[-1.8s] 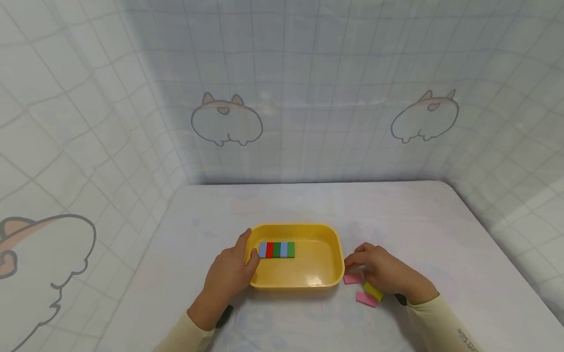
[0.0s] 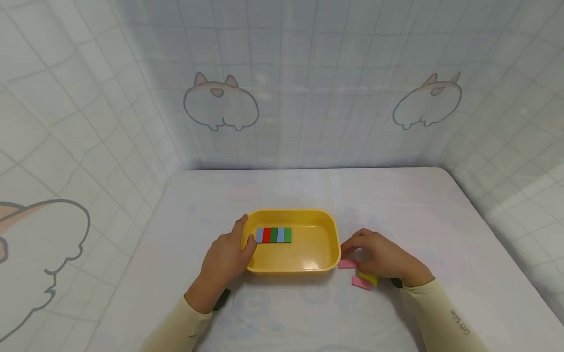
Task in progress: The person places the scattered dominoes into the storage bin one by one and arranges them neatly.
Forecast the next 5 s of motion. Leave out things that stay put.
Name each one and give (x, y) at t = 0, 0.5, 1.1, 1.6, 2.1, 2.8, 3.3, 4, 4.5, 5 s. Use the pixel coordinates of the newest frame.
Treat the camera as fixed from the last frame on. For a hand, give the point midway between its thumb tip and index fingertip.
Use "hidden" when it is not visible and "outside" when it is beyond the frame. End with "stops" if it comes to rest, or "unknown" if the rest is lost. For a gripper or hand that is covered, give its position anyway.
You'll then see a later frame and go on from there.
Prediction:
pink domino: (347, 264) (347, 264) (356, 250) (356, 254) (356, 256) (355, 254) (350, 235) (311, 213) (282, 213) (276, 233)
right hand: (343, 261) (339, 261) (348, 250) (353, 252) (349, 255) (347, 253) (342, 236) (303, 216) (274, 219) (271, 239)

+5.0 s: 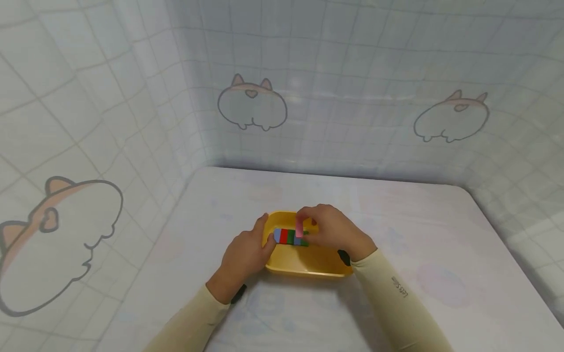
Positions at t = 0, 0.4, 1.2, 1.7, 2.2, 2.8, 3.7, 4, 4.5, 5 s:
pink domino: (300, 228) (309, 236) (313, 238) stops
right hand: (293, 234) (299, 237) (304, 238) (305, 238) (304, 237) (303, 234) (344, 235) (360, 245) (371, 257) (375, 270)

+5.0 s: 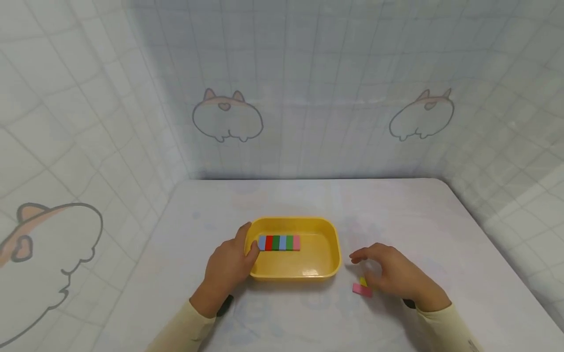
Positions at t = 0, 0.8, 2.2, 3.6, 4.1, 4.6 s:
pink domino: (362, 290) (362, 290) (361, 291) (352, 287) (351, 285) (354, 261)
right hand: (353, 269) (347, 282) (348, 289) (342, 287) (342, 285) (345, 262)

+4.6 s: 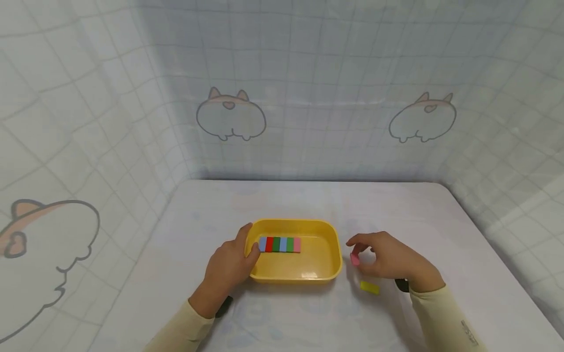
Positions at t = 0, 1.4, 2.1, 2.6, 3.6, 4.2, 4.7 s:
pink domino: (355, 259) (301, 218) (289, 222) (293, 234) (306, 236) stops
right hand: (346, 259) (294, 222) (282, 226) (284, 235) (298, 236) stops

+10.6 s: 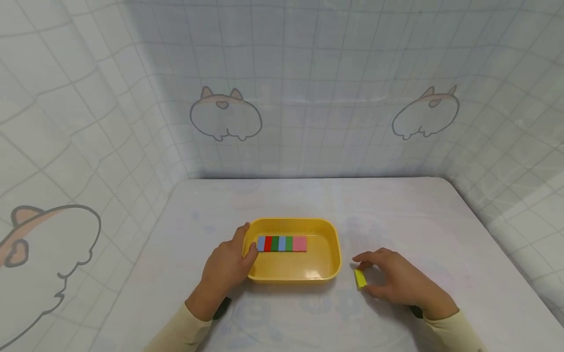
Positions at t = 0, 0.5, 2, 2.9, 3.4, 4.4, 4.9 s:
yellow domino: (360, 279) (359, 275) (295, 217) (296, 238) (308, 239) stops
right hand: (353, 276) (349, 274) (289, 221) (286, 241) (297, 238) stops

